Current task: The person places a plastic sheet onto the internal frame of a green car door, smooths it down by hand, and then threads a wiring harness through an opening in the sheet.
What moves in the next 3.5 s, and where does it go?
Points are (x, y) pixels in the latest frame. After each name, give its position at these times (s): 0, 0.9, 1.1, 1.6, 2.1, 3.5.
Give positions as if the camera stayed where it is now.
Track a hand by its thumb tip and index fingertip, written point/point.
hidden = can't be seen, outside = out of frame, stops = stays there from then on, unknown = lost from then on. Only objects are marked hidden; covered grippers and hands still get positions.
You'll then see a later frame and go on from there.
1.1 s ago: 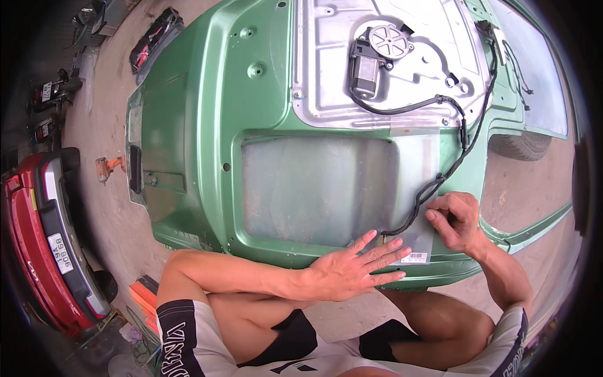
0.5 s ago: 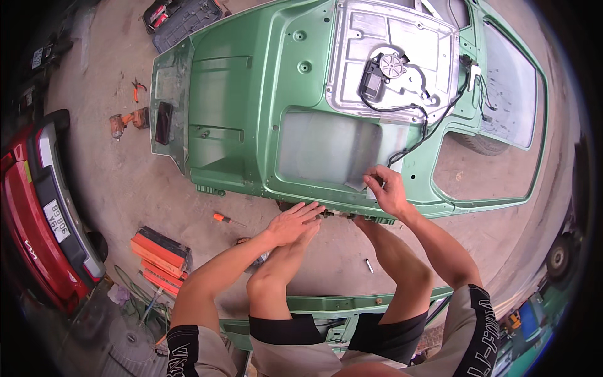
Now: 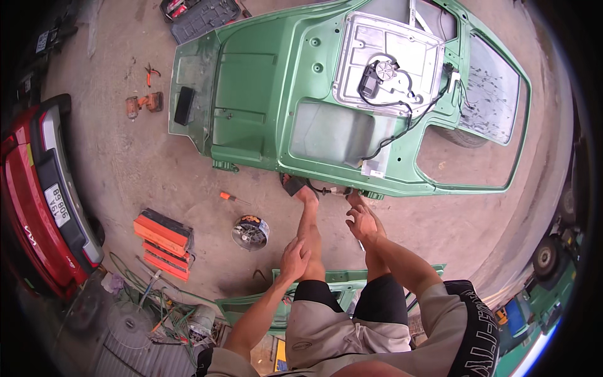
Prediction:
left hand: (310, 252)/(305, 241) (315, 224)/(312, 213) (333, 217)/(331, 210) (344, 214)/(342, 208) (344, 216)/(341, 210) (339, 266)/(330, 269)
right hand: (347, 222)/(348, 215) (352, 168)/(356, 162) (336, 77)/(350, 55) (340, 32)/(359, 17) (340, 51)/(353, 34) (358, 219)/(360, 210)

